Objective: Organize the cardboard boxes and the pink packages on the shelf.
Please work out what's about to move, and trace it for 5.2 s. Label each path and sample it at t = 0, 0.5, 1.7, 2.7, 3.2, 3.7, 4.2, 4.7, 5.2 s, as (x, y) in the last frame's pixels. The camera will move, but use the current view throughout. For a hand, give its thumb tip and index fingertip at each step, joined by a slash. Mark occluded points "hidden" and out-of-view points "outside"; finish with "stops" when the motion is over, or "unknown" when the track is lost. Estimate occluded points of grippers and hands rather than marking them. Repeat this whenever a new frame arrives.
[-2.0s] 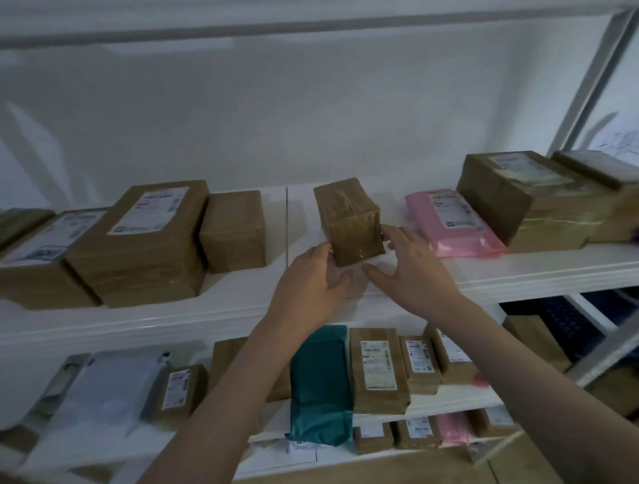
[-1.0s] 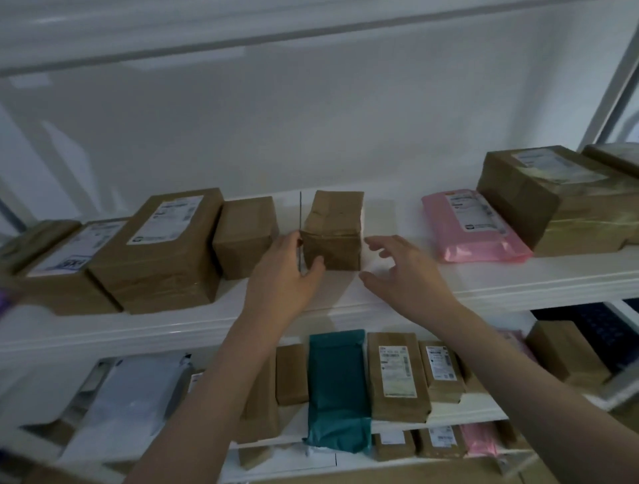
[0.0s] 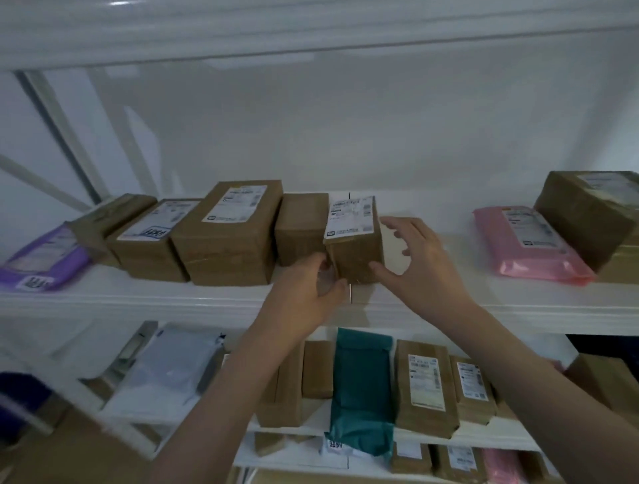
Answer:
small glossy taped cardboard box: (353, 237) (374, 226) (406, 230) (481, 231) stops
small brown cardboard box with white label: (302, 228) (302, 228) (302, 228) (302, 228) (302, 228) (309, 226) (331, 226) (363, 230) (342, 236)
left hand: (346, 279)/(338, 267) (367, 261)/(357, 222) (401, 278)/(392, 238) (440, 264)/(423, 237) (300, 272)/(286, 254) (302, 256)/(282, 232) (322, 252)/(314, 230) (348, 271)/(342, 239) (325, 273)/(323, 250)
right hand: (373, 262)/(379, 219) (383, 264)/(393, 225) (417, 267)/(428, 232) (497, 290)/(505, 272) (373, 283)/(375, 261) (316, 265)/(330, 223) (338, 254)/(350, 223) (360, 259)/(373, 216) (341, 269)/(361, 233)

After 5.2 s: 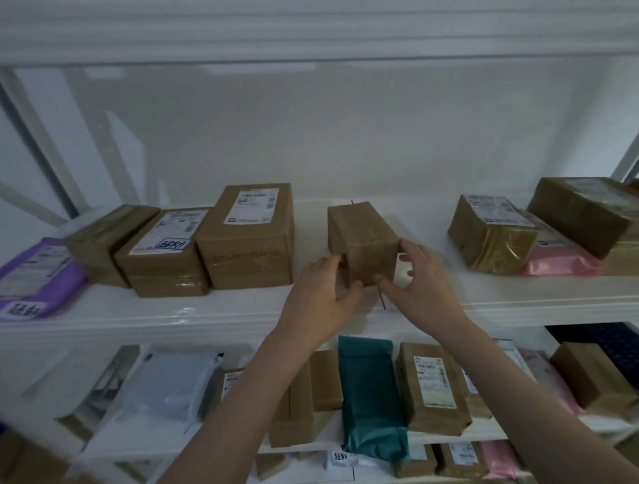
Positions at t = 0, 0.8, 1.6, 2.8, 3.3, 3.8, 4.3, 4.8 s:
small brown cardboard box with white label: (363, 242) (371, 250) (395, 209) (446, 243) stops
large cardboard box with white label: (248, 236) (248, 236) (248, 236) (248, 236) (248, 236) (248, 236) (248, 229) (274, 259)
left hand: (363, 279)/(355, 256) (362, 288)/(354, 265) (392, 260)/(365, 199) (439, 267)/(426, 236) (363, 287)/(353, 260) (203, 293)/(202, 265) (223, 274)/(209, 251) (240, 318)/(226, 283)
right hand: (375, 275)/(390, 238) (396, 274)/(403, 233) (410, 257)/(428, 205) (486, 289)/(494, 248) (398, 298)/(397, 266) (267, 277)/(285, 248) (267, 270)/(291, 234) (295, 319)/(313, 269)

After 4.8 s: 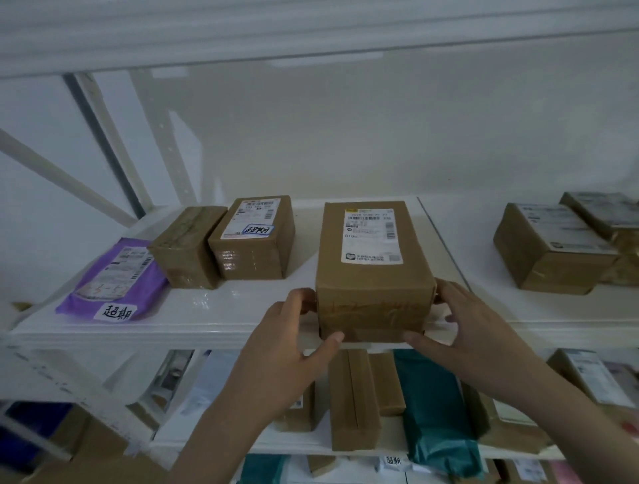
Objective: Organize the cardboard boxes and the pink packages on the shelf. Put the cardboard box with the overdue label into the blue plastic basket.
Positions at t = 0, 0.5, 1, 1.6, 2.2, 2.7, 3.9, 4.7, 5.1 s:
large cardboard box with white label: (372, 267) (390, 239) (416, 225) (432, 241) (477, 234) stops
cardboard box with blue-edged overdue sticker: (253, 237) (253, 237) (253, 237) (253, 237) (253, 237) (253, 237) (260, 248) (286, 224) (368, 244)
left hand: (342, 331)/(322, 293) (371, 296)/(361, 260) (392, 303)/(368, 261) (415, 297)/(396, 261) (456, 275)/(440, 245) (374, 298)/(362, 272) (253, 306)/(247, 277) (279, 291)/(252, 228) (346, 308)/(330, 240)
right hand: (402, 335)/(412, 278) (416, 298)/(442, 220) (440, 309)/(476, 224) (456, 298)/(478, 231) (528, 298)/(553, 240) (429, 313)/(427, 281) (285, 283)/(299, 250) (300, 291)/(331, 216) (367, 321)/(413, 249)

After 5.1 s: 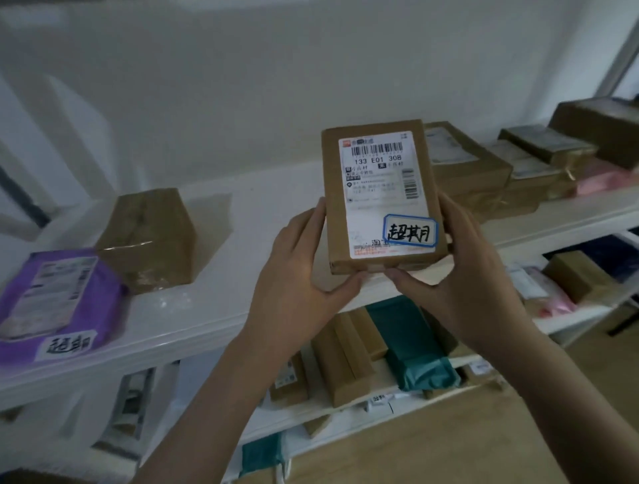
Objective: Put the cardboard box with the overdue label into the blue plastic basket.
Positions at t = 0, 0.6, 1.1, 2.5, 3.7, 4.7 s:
cardboard box with blue-edged overdue sticker: (382, 197) outside outside outside (626, 216) outside
left hand: (367, 268)/(329, 203) outside outside outside outside/(622, 227) outside
right hand: (389, 275)/(419, 196) outside outside outside outside outside

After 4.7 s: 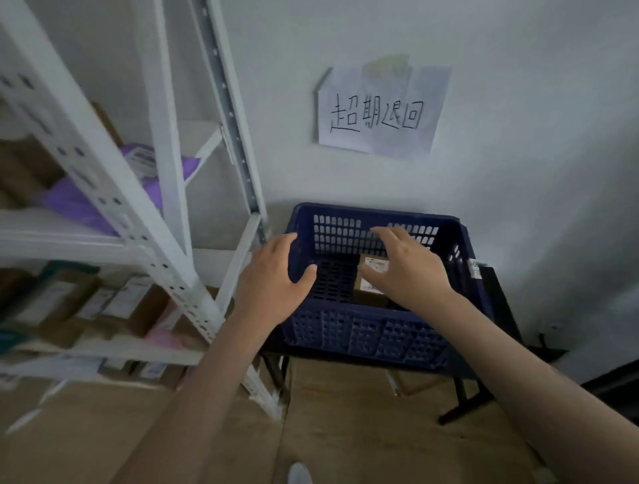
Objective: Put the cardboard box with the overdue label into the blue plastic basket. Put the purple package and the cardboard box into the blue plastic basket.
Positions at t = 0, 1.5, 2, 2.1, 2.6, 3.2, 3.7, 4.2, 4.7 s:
left hand: (313, 262)/(295, 231) outside outside outside outside outside outside outside outside
right hand: (357, 260)/(372, 223) outside outside outside outside outside outside outside outside

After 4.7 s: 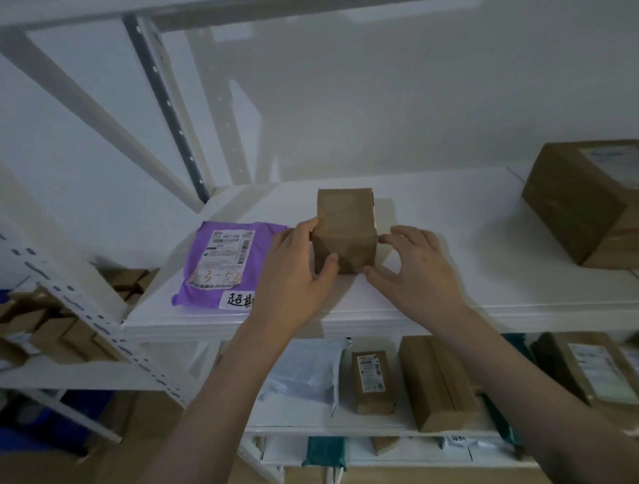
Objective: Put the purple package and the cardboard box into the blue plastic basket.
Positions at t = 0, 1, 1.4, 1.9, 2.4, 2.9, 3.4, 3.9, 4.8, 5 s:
small cardboard box with yellowish label: (345, 229) (326, 219) (334, 187) (413, 208) (526, 209) (530, 220) stops
purple package with overdue sticker: (226, 263) (226, 263) (226, 263) (226, 263) (226, 263) (226, 263) (226, 263) (223, 261) (222, 221) (231, 220)
left hand: (335, 253)/(314, 218) (324, 256)/(312, 222) (328, 242)/(310, 199) (417, 251)/(410, 213) (535, 251)/(521, 238) (413, 301)/(404, 259) (185, 303)/(186, 271) (210, 290)/(201, 264) (220, 286)/(186, 217) (232, 283)/(200, 218)
right hand: (366, 264)/(381, 233) (323, 260)/(329, 216) (340, 243)/(350, 183) (411, 252)/(421, 198) (530, 245)/(537, 223) (489, 293)/(510, 263) (239, 290)/(272, 275) (229, 282)/(269, 275) (238, 260)/(260, 212) (241, 262)/(264, 212)

